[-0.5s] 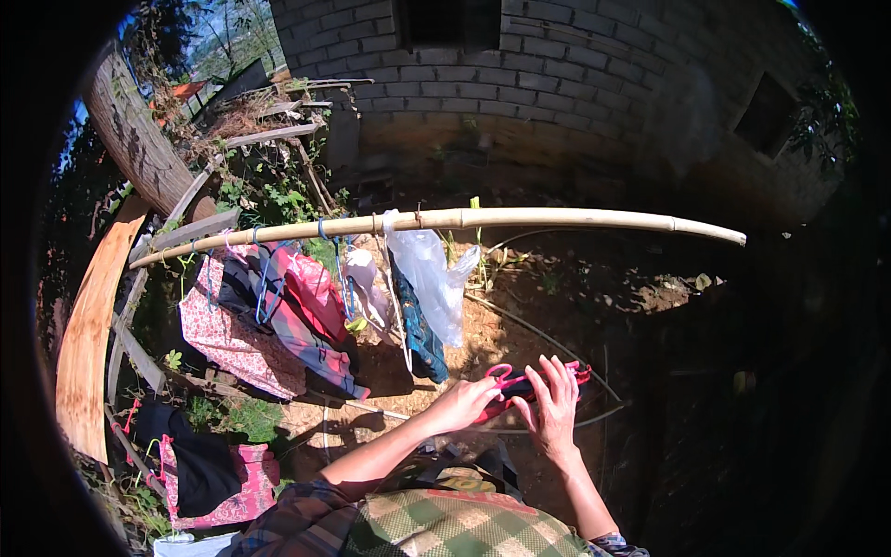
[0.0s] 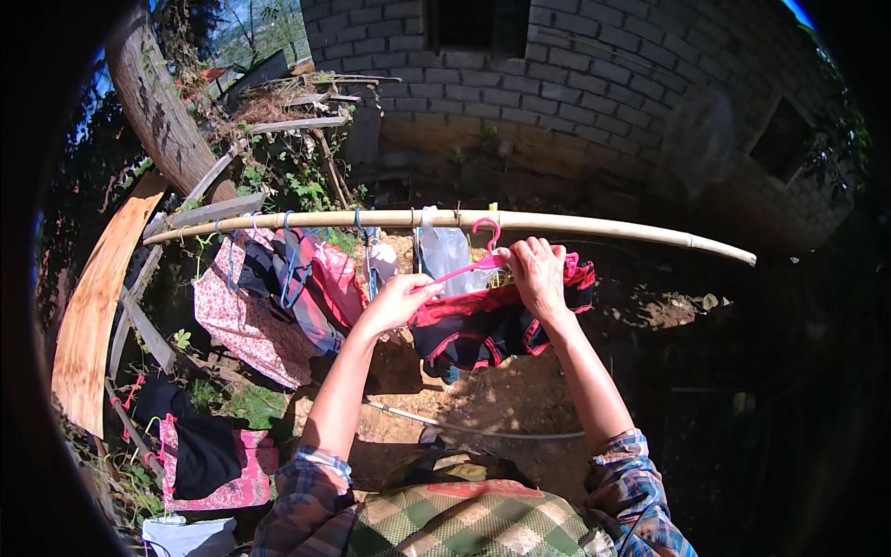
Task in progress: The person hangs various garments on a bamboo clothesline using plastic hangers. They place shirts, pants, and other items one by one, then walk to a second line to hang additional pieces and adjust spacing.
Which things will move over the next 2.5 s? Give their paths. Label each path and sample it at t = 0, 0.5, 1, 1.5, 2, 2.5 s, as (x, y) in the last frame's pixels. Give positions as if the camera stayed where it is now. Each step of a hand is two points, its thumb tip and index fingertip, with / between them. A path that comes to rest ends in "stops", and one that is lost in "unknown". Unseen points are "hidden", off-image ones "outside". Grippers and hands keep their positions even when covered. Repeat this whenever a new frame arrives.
red and black garment on a pink hanger: (494, 315) (471, 295) (469, 294) (469, 294) (469, 294) hidden
left hand: (438, 288)/(436, 293) (418, 289)/(413, 275) (414, 360)/(414, 346) (443, 433)/(444, 433) (516, 456)/(512, 449) (592, 456)/(586, 453)
right hand: (504, 253)/(514, 256) (488, 251)/(491, 239) (529, 339)/(529, 327) (501, 523)/(506, 519) (535, 556)/(521, 555) (580, 556)/outside

